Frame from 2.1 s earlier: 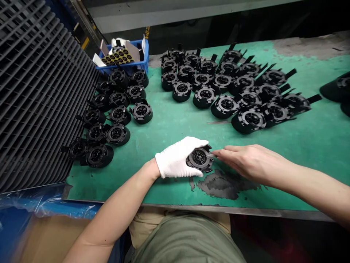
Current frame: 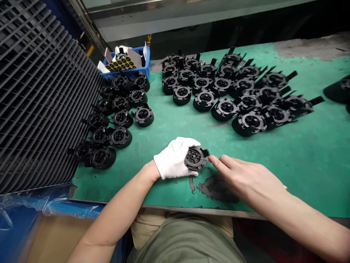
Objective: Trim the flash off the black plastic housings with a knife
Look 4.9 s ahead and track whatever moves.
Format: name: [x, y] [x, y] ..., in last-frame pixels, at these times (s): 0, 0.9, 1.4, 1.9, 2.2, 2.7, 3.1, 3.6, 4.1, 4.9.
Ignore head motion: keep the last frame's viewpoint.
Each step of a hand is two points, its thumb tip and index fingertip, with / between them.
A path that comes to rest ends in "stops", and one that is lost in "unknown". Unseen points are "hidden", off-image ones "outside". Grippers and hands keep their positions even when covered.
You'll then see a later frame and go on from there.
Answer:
round black plastic housing: [195, 158] [195, 157] [194, 150] [198, 152] [199, 152] [199, 153] [199, 153] [198, 153] [198, 153] [199, 150]
utility knife: hidden [231, 169] [224, 159] [228, 170] [231, 169] [231, 170] [242, 167] [242, 167] [242, 167] [237, 160]
left hand: [199, 178]/[199, 147] [199, 176]/[199, 145] [202, 171]/[194, 138] [207, 178]/[199, 137] [206, 172]/[198, 138] [205, 171]/[199, 138] [205, 170]/[199, 139] [205, 170]/[198, 139] [204, 170]/[198, 139] [209, 167]/[189, 142]

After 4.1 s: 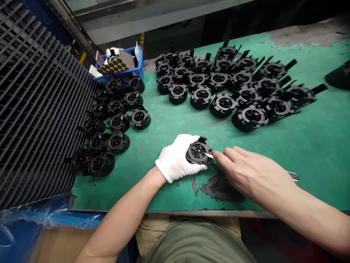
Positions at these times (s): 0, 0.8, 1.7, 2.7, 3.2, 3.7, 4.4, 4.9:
utility knife: [245, 165] [240, 158] [233, 159] [232, 158] [233, 160] [228, 160] [228, 171] [229, 172]
left hand: [206, 170]/[198, 138] [211, 167]/[188, 142] [208, 177]/[203, 138] [207, 173]/[206, 141] [206, 175]/[205, 141] [211, 174]/[192, 142] [210, 165]/[198, 139] [209, 163]/[199, 140]
right hand: [231, 161]/[219, 163] [231, 161]/[221, 150] [236, 158]/[218, 155] [240, 157]/[218, 154] [241, 158]/[213, 155] [225, 161]/[213, 151] [233, 170]/[212, 156] [233, 171]/[214, 160]

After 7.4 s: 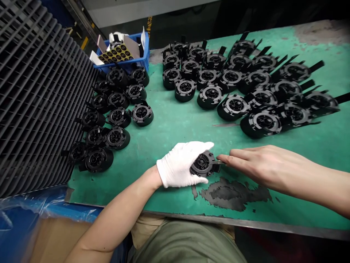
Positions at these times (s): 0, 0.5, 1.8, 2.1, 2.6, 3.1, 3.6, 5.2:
utility knife: [235, 164] [234, 160] [230, 184] [231, 183] [245, 181] [244, 172] [242, 172] hidden
left hand: [210, 185]/[214, 145] [210, 184]/[212, 144] [216, 170]/[204, 146] [215, 170]/[206, 143] [211, 178]/[211, 144] [215, 195]/[220, 149] [212, 195]/[218, 149] [166, 131]/[157, 115]
right hand: [247, 161]/[215, 158] [230, 157]/[219, 146] [226, 182]/[221, 182] [228, 179]/[226, 185] [240, 181]/[230, 168] [235, 169]/[224, 165] [247, 171]/[227, 170] unknown

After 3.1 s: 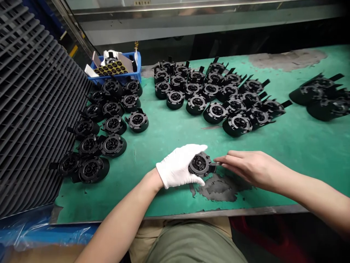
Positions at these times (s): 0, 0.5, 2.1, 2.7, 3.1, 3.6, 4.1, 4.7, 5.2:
round black plastic housing: [200, 164] [199, 165] hidden [209, 147] [195, 158] [196, 161] [208, 177] [193, 161] [193, 161]
utility knife: [231, 166] [229, 167] hidden [235, 165] [217, 175] [220, 176] [233, 173] [232, 154] [228, 149]
left hand: [210, 191]/[209, 149] [208, 191]/[208, 148] [162, 135]/[154, 121] [207, 175]/[190, 131] [208, 187]/[203, 149] [208, 195]/[200, 153] [216, 210]/[207, 165] [198, 179]/[195, 151] [198, 180]/[195, 153]
right hand: [224, 165]/[214, 163] [233, 165]/[217, 166] unknown

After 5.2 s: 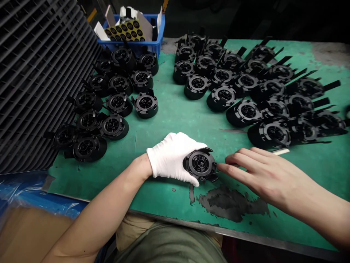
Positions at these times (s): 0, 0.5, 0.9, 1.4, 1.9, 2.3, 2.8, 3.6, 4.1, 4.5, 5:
round black plastic housing: [200, 164] [199, 164] [199, 164] [199, 164] [201, 166] [201, 166] [200, 164] [199, 163] [181, 161] [185, 160] [169, 175]
utility knife: [250, 161] [251, 169] [241, 172] [253, 163] [240, 179] [246, 167] [240, 166] [234, 168] [236, 175] [230, 170] [211, 184]
left hand: [201, 186]/[205, 155] [200, 186]/[206, 153] [201, 187]/[206, 153] [201, 186]/[204, 157] [198, 183]/[212, 151] [198, 183]/[213, 151] [200, 185]/[210, 146] [208, 181]/[201, 143] [168, 178]/[154, 130] [180, 179]/[198, 154] [176, 191]/[175, 162]
right hand: [240, 166]/[219, 168] [236, 170]/[220, 172] [230, 171]/[223, 170] [239, 165]/[218, 166] [231, 179]/[221, 169] [231, 168]/[225, 175] [231, 166]/[225, 163] [227, 166]/[221, 156] [228, 167]/[219, 156] [226, 169]/[215, 155] [205, 187]/[196, 181]

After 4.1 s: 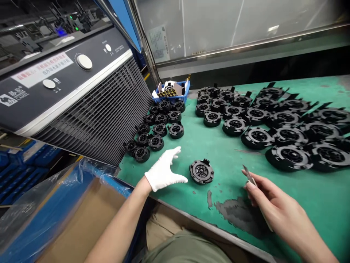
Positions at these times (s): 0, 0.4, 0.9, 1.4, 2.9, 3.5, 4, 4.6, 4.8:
round black plastic housing: [201, 172] [206, 174] [192, 183] [187, 190] [187, 188] [186, 187] [192, 178] [188, 184] [190, 184]
utility knife: [257, 194] [249, 187] [225, 191] [212, 200] hidden [211, 203] [216, 183] [211, 185] [211, 184]
left hand: [190, 184]/[181, 148] [201, 189]/[217, 171] [197, 199]/[197, 174] [188, 196]/[192, 181] [189, 191]/[193, 180] [187, 193]/[193, 180] [199, 190]/[195, 165] [194, 196]/[187, 172] [195, 194]/[190, 179]
right hand: [245, 183]/[241, 177] [241, 183]/[235, 174] [219, 191]/[213, 188] [215, 205]/[197, 196] unknown

